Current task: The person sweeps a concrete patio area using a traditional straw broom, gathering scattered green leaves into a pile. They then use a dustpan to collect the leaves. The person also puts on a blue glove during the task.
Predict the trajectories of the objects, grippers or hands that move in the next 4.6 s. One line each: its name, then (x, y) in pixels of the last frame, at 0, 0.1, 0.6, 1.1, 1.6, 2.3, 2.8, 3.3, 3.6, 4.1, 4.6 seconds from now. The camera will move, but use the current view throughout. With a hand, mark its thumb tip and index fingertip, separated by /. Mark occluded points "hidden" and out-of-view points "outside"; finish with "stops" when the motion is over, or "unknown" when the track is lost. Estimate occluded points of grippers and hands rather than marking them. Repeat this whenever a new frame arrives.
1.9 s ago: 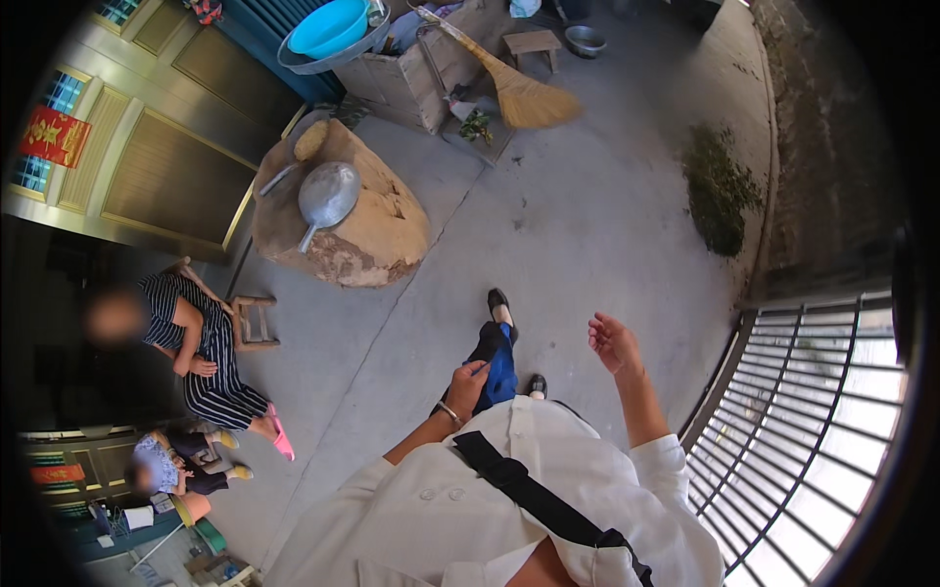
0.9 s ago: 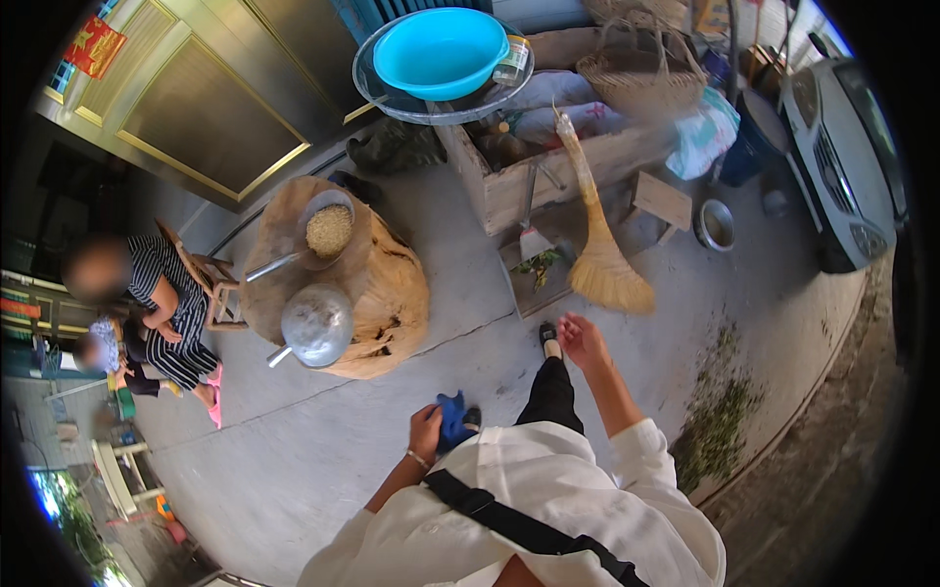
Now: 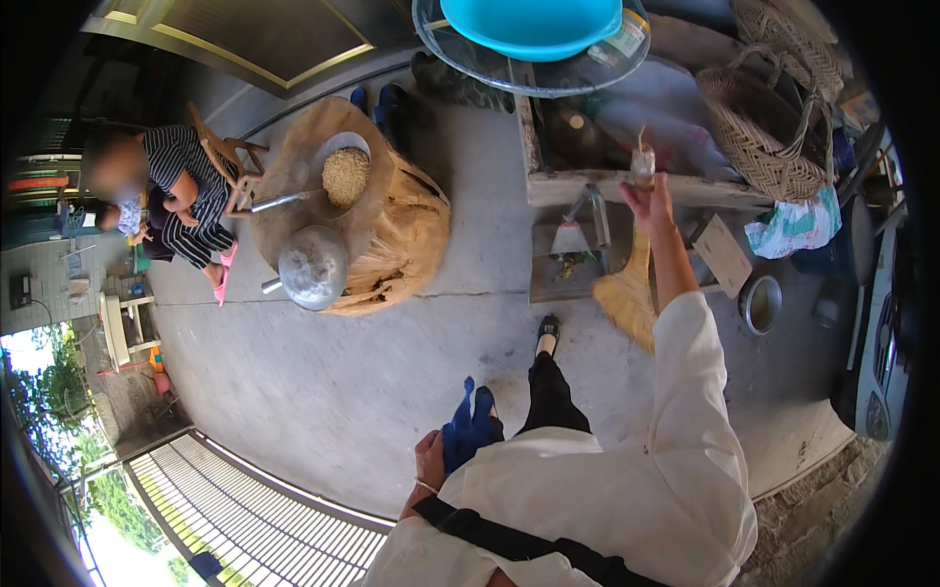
straw broom: (637, 258) (635, 263) (601, 359) (581, 388) (589, 391) (601, 491) (588, 490) (619, 450) (635, 425) (659, 436) (680, 412)
blue glove: (468, 430) (466, 433) (442, 429) (424, 472) (435, 487) (481, 541) (507, 554) (535, 533) (582, 516) (618, 480) (658, 463)
left hand: (442, 430)/(452, 436) (440, 431)/(450, 437) (420, 419)/(427, 426) (417, 455)/(423, 458) (427, 473)/(436, 477) (482, 531)/(483, 533) (512, 548)/(511, 548) (540, 523)/(540, 524) (594, 502)/(592, 505) (627, 465)/(625, 471) (673, 447)/(669, 452)
right hand: (662, 171)/(641, 169) (661, 189)/(641, 186) (569, 421)/(580, 409) (543, 455)/(537, 454) (552, 477)/(549, 477) (564, 555)/(568, 551) (549, 564)/(555, 556) (584, 543)/(593, 530) (621, 516)/(626, 504) (645, 517)/(654, 504) (686, 487)/(689, 478)

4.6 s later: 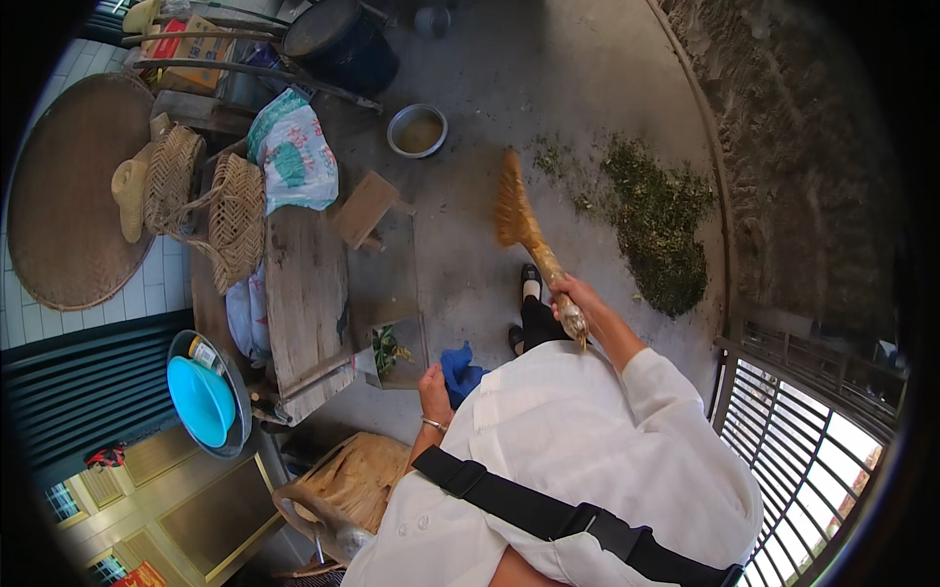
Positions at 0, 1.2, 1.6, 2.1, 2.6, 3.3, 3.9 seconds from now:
straw broom: (532, 238) (534, 182) (574, 207) (563, 235) (596, 236) (644, 244) (538, 145)
blue glove: (461, 376) (450, 261) (428, 251) (436, 242) (450, 248) (499, 238) (480, 189)
left hand: (439, 364)/(451, 362) (431, 239)/(440, 245) (412, 229)/(420, 233) (421, 212)/(430, 221) (440, 219)/(446, 227) (487, 210)/(493, 217) (463, 163)/(472, 168)
right hand: (552, 287)/(550, 273) (530, 235)/(544, 226) (550, 265)/(567, 254) (563, 309)/(578, 296) (581, 315)/(600, 300) (629, 327)/(643, 313) (541, 208)/(554, 197)

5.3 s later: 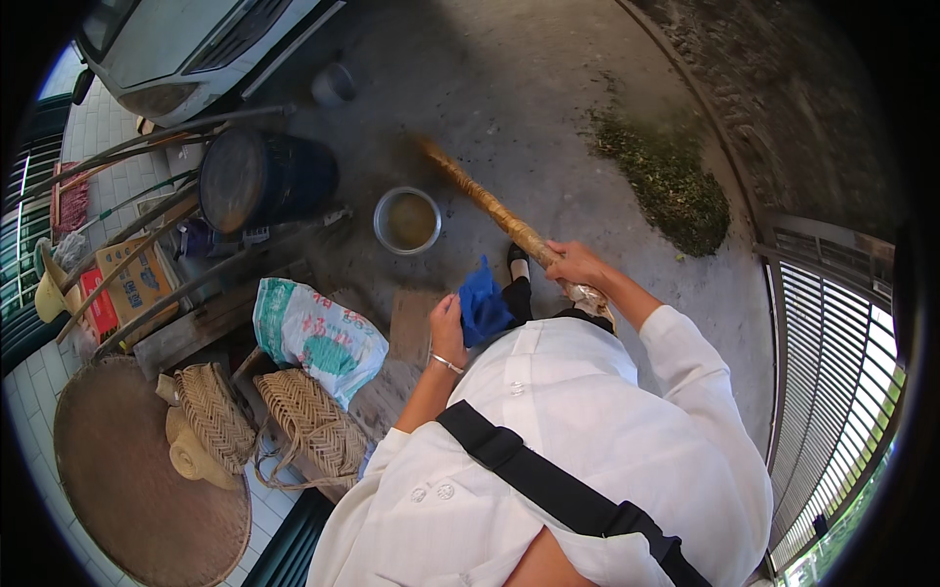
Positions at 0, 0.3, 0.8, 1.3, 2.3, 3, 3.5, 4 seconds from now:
straw broom: (502, 217) (510, 212) (540, 187) (621, 207) (621, 185) (630, 116) (593, 58) (489, 14)
blue glove: (482, 305) (476, 303) (491, 304) (488, 296) (511, 277) (530, 174) (481, 55) (440, 46)
left hand: (456, 295)/(467, 295) (445, 289)/(457, 289) (467, 285)/(476, 286) (470, 279)/(479, 281) (490, 253)/(498, 258) (500, 149)/(510, 155) (468, 39)/(473, 44) (429, 33)/(432, 38)
right hand: (549, 273)/(544, 243) (550, 265)/(548, 245) (562, 250)/(570, 227) (613, 267)/(622, 252) (612, 252)/(624, 239) (626, 161)/(628, 160) (584, 85)/(583, 91) (490, 46)/(505, 53)

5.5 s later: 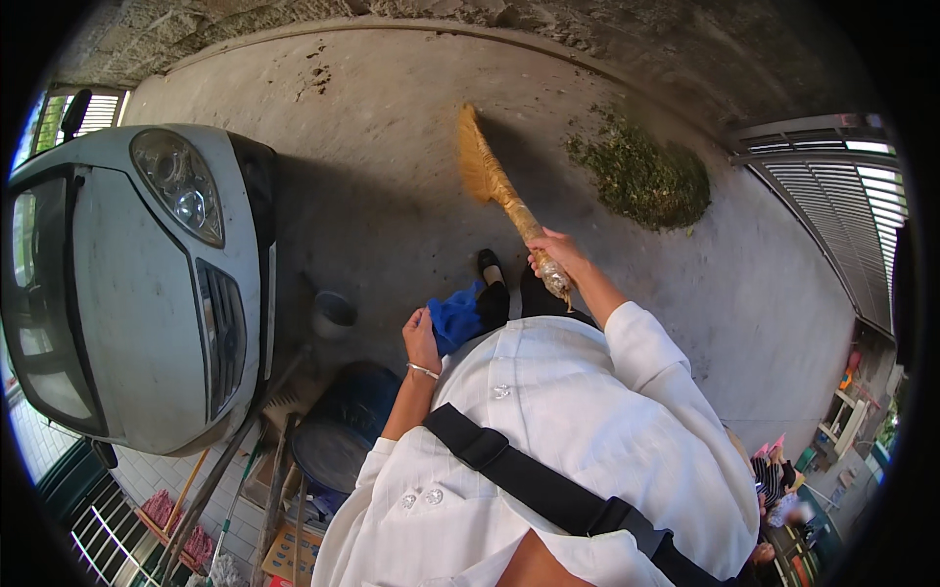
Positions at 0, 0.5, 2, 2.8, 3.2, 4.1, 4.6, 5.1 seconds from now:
straw broom: (507, 197) (535, 187) (588, 108) (571, 61) (581, 61) (613, 76) (631, 81) (653, 117)
blue glove: (455, 318) (476, 306) (504, 148) (470, 122) (475, 113) (481, 104) (484, 102) (490, 101)
left hand: (428, 307)/(436, 310) (447, 293)/(458, 299) (487, 123)/(491, 131) (458, 98)/(465, 105) (463, 91)/(466, 99) (471, 80)/(471, 91) (475, 79)/(474, 90) (481, 79)/(484, 89)
right hand: (528, 244)/(530, 242) (542, 236)/(544, 230) (579, 141)/(576, 144) (559, 84)/(555, 89) (570, 79)/(564, 84) (597, 86)/(594, 90) (622, 94)/(616, 99) (630, 130)/(624, 133)

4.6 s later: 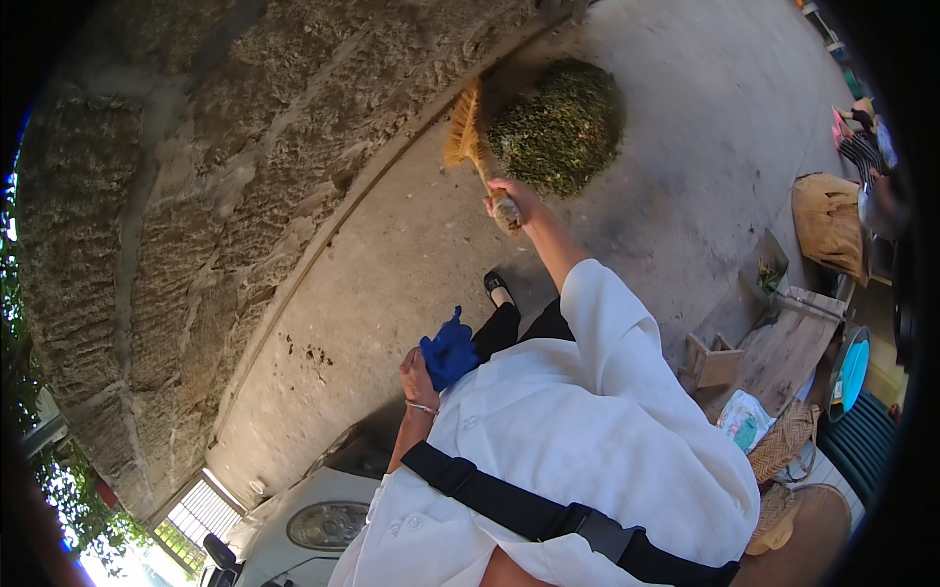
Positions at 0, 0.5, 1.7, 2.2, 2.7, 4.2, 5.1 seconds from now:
straw broom: (479, 158) (537, 188) (590, 218) (596, 225) (499, 242) (477, 188) (555, 256)
blue glove: (448, 352) (450, 347) (504, 346) (518, 346) (491, 351) (469, 348) (508, 339)
left hand: (424, 350)/(433, 352) (426, 345)/(436, 343) (479, 336)/(488, 338) (494, 334)/(503, 338) (465, 344)/(475, 348) (446, 341)/(454, 345) (487, 327)/(494, 330)
right hand: (490, 183)/(491, 187) (540, 234)/(538, 233) (604, 273)/(601, 264) (618, 288)/(611, 272) (524, 281)/(520, 277) (487, 219)/(487, 219) (582, 302)/(577, 290)

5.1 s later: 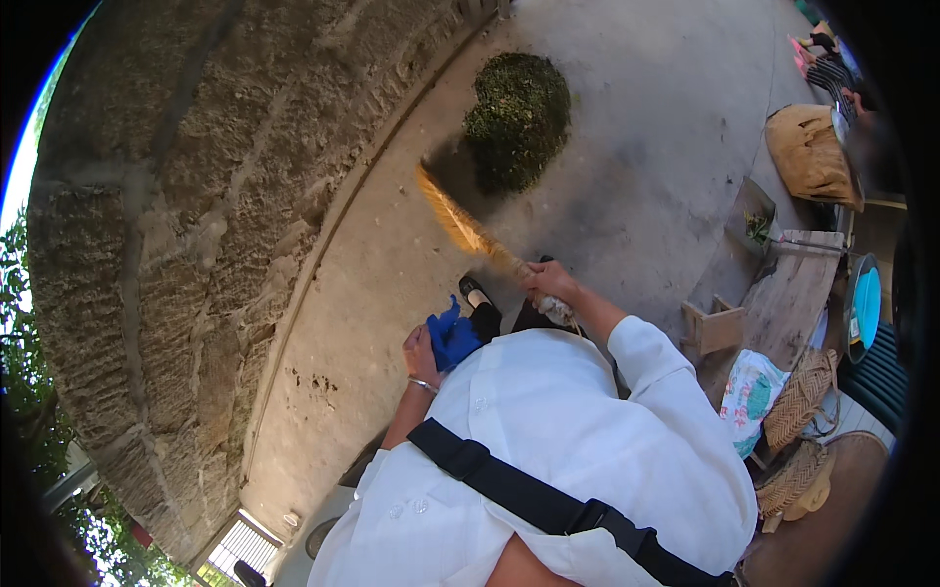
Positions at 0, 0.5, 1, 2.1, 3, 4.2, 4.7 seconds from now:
straw broom: (488, 249) (519, 250) (575, 184) (628, 132) (658, 51) (624, 14) outside
blue glove: (451, 336) (494, 328) (530, 304) (505, 222) (627, 134) (625, 88) (650, 75)
left hand: (427, 327)/(437, 329) (471, 314)/(478, 316) (504, 288)/(513, 293) (485, 201)/(494, 207) (603, 125)/(606, 132) (608, 84)/(610, 88) (637, 78)/(642, 80)
right hand: (522, 288)/(519, 278) (558, 287)/(552, 273) (624, 287)/(624, 254) (636, 167)/(635, 161) (695, 98)/(689, 89) (688, 53)/(675, 41) (674, 14)/(654, 4)

